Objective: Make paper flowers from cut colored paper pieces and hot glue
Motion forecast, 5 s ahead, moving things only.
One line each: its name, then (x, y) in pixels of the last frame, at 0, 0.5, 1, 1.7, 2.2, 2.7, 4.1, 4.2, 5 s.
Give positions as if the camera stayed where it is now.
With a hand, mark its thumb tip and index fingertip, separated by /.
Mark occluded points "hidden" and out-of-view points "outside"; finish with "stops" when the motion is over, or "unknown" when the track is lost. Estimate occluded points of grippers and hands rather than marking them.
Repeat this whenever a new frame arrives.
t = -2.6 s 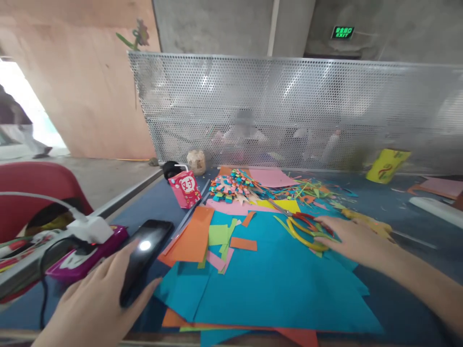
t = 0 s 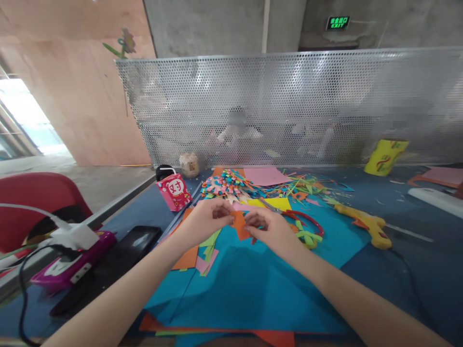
short orange paper strip: (241, 226) (231, 227) (225, 221) (223, 233) (227, 273) stops
small blue paper strip: hidden hidden (232, 238) (235, 213) (241, 224) (240, 223) (244, 243) (244, 243) (239, 238)
left hand: (234, 217)/(235, 216) (225, 220)/(226, 218) (222, 218)/(221, 215) (224, 216)/(228, 214) (237, 225)/(236, 229) (235, 224)/(233, 230) (240, 249)/(237, 251) (240, 250)/(237, 253) (235, 239)/(231, 241)
right hand: (246, 229)/(241, 224) (237, 262)/(223, 256) (232, 256)/(229, 241) (239, 224)/(239, 223) (242, 223)/(242, 227) (246, 226)/(243, 229) (242, 259)/(248, 258) (243, 262)/(248, 259) (243, 243)/(243, 246)

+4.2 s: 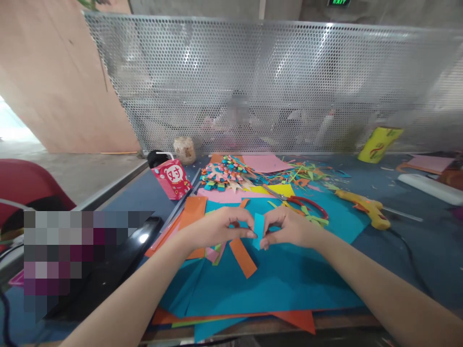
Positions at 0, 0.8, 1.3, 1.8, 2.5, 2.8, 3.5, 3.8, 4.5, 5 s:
small blue paper strip: (258, 229) (251, 225) (250, 225) (250, 223) (251, 224) (249, 218) (250, 223) (250, 224) (250, 224) (239, 225)
left hand: (255, 236)/(251, 240) (247, 226)/(242, 228) (246, 226)/(245, 229) (244, 222)/(244, 226) (245, 222)/(243, 225) (240, 214)/(235, 219) (245, 221)/(242, 226) (246, 222)/(242, 227) (246, 222)/(242, 226) (228, 221)/(229, 224)
right hand: (259, 248)/(264, 245) (256, 229)/(255, 232) (252, 230)/(256, 229) (253, 227)/(256, 221) (253, 235)/(260, 232) (255, 225)/(257, 223) (257, 227)/(254, 231) (260, 228)/(255, 232) (254, 226)/(254, 230) (258, 230)/(253, 233)

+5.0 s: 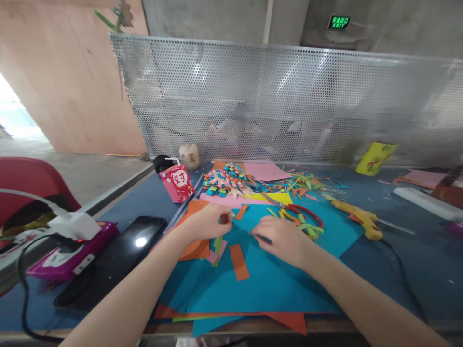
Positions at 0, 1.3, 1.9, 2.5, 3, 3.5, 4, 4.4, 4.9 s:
small blue paper strip: (239, 228) (245, 223) (248, 229) (251, 234) (251, 236) stops
left hand: (229, 224)/(229, 227) (236, 226)/(238, 228) (238, 231)/(243, 232) (242, 238)/(245, 237) (240, 238)/(245, 238) (243, 239)/(247, 240) stops
right hand: (257, 235)/(252, 238) (277, 219)/(272, 222) (252, 237)/(250, 224) (258, 234)/(258, 240) (257, 238)/(257, 239) (264, 235)/(265, 243) (264, 238)/(263, 244) (259, 243)/(258, 243) (264, 239)/(264, 246)

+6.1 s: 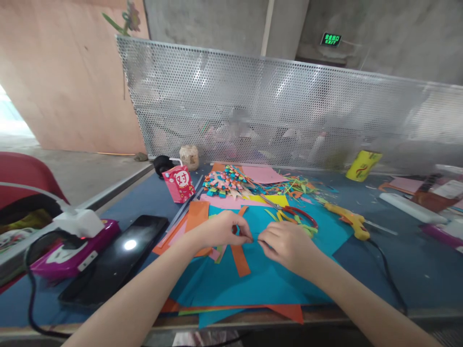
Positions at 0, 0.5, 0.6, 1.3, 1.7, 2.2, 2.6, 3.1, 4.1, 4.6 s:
small blue paper strip: (255, 240) (255, 236) (254, 236) (254, 232) (250, 228) (248, 223) (251, 223) (253, 220) (254, 223) (256, 228)
left hand: (248, 242)/(249, 242) (247, 239)/(249, 239) (247, 239)/(249, 239) (247, 236)/(249, 238) (237, 233)/(250, 235) (238, 230)/(248, 235) (244, 230)/(252, 233) (245, 227)/(255, 226) (244, 230)/(250, 232) (254, 233)/(255, 234)
right hand: (260, 239)/(263, 245) (262, 234)/(262, 243) (261, 239)/(259, 242) (261, 236)/(257, 235) (257, 230)/(257, 231) (257, 224)/(252, 227) (261, 226)/(257, 229) (264, 225)/(258, 226) (262, 224)/(260, 226) (259, 230)/(261, 230)

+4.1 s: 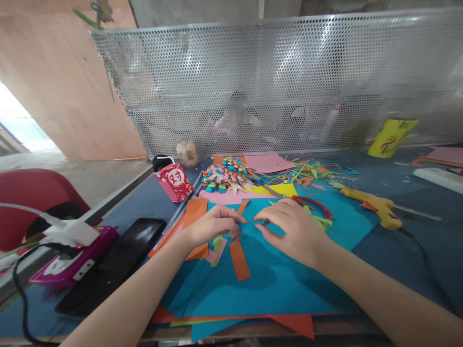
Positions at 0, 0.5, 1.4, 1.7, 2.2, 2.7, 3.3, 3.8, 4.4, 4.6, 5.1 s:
left hand: (238, 231)/(246, 232) (250, 233)/(253, 234) (256, 232)/(258, 237) (256, 234)/(259, 237) (253, 230)/(259, 231) (251, 230)/(259, 229) (253, 226)/(261, 229) (250, 225)/(251, 230) (250, 227)/(258, 233) (250, 223)/(253, 229) (252, 222)/(247, 227)
right hand: (259, 223)/(258, 225) (256, 229)/(259, 229) (262, 226)/(263, 235) (264, 225)/(264, 236) (258, 227)/(256, 228) (259, 223)/(258, 226) (261, 220)/(256, 221) (255, 220)/(253, 217) (259, 217)/(256, 222) (259, 219)/(253, 218) (259, 227)/(254, 223)

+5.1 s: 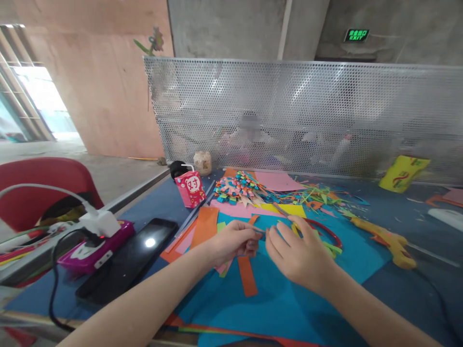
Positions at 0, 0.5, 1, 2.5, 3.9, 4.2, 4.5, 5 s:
left hand: (267, 236)/(261, 241) (264, 236)/(261, 239) (265, 238)/(261, 242) (264, 242)/(265, 246) (261, 244)/(264, 250) (258, 241)/(265, 249) (251, 248)/(256, 224) (255, 248)/(251, 227)
right hand: (272, 242)/(267, 239) (276, 234)/(270, 236) (272, 238)/(271, 242) (272, 236)/(269, 241) (275, 240)/(275, 246) (278, 236)/(276, 240) (268, 263)/(252, 252) (292, 283)/(282, 276)

